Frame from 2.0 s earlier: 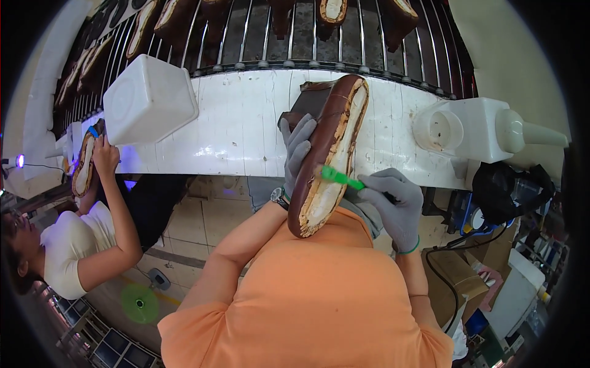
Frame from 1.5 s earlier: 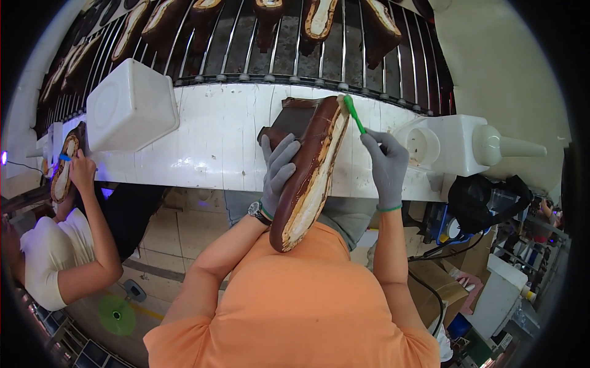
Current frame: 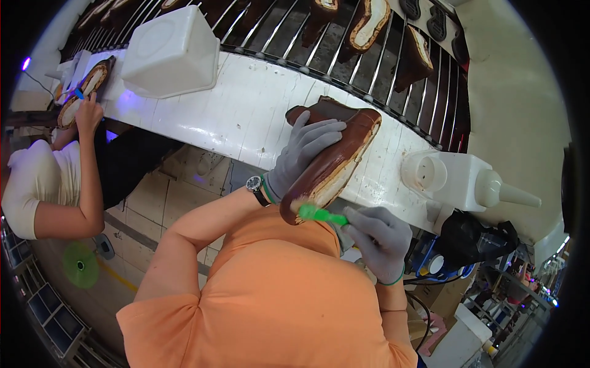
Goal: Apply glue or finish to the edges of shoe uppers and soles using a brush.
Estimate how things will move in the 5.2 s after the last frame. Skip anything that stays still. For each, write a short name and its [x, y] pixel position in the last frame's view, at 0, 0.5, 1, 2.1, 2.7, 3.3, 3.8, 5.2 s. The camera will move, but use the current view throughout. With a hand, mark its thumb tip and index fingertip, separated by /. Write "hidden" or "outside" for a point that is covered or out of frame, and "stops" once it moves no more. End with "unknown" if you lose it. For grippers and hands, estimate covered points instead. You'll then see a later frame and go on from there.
brown leather boot: [334, 158] [330, 172] [359, 124] [353, 99] [333, 154] [341, 160] [349, 163] [348, 164]
green glue brush: [327, 216] [356, 201] [391, 116] [392, 114] [427, 190] [427, 188] [378, 166] [377, 179]
left hand: [336, 161]/[336, 137] [341, 181]/[361, 145] [341, 166]/[374, 123] [328, 119]/[357, 91] [350, 149]/[339, 116] [300, 206]/[335, 146] [317, 217]/[337, 145] [318, 216]/[340, 144]
right hand: [349, 225]/[351, 212] [371, 213]/[380, 197] [413, 142]/[423, 125] [408, 128]/[409, 120] [426, 206]/[430, 205] [424, 200]/[416, 194] [386, 181]/[385, 174] [388, 191]/[385, 185]

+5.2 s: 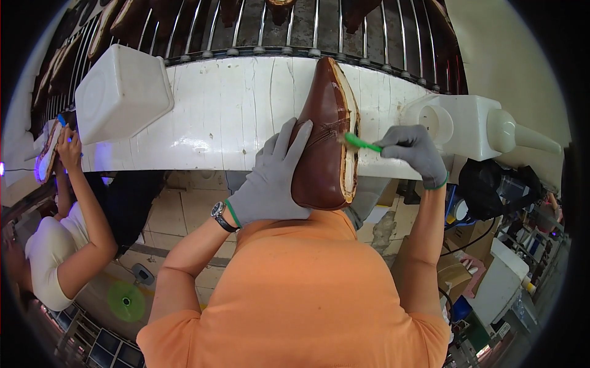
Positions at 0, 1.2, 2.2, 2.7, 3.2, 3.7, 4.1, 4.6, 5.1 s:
brown leather boot: [326, 140] [320, 136] [313, 136] [291, 115] [298, 111] [304, 52] [320, 21] [322, 15] [285, 113]
green glue brush: [366, 144] [359, 173] [353, 163] [306, 92] [355, 86] [348, 80] [357, 14] outside [425, 129]
left hand: [311, 203]/[308, 123] [306, 199]/[299, 115] [304, 196]/[293, 108] [291, 168]/[255, 108] [283, 153]/[265, 94] [272, 75]/[283, 16] [274, 19]/outside [282, 7]/outside [226, 151]/[246, 119]
right hand: [382, 156]/[378, 149] [379, 174]/[373, 163] [381, 147]/[370, 133] [343, 87]/[333, 77] [376, 103]/[369, 101] [372, 88]/[366, 76] [376, 33]/[372, 21] [389, 19]/[384, 8] [432, 142]/[427, 131]

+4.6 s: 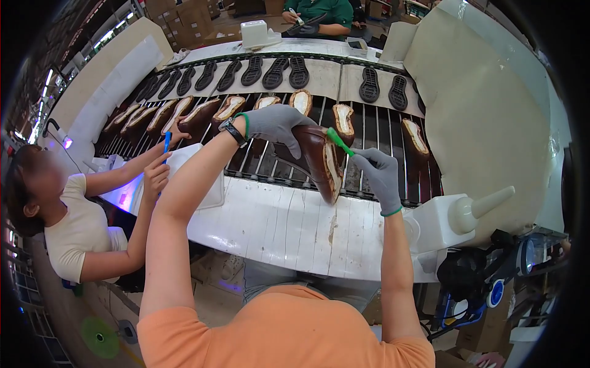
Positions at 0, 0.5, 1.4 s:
brown leather boot: [316, 161] [292, 224] [301, 226]
green glue brush: [343, 145] [386, 232] [403, 252]
left hand: [294, 156]/[314, 132] [250, 240]/[266, 221] [286, 201]/[308, 204]
right hand: [354, 159]/[353, 152] [392, 240]/[389, 232] [400, 266]/[403, 260]

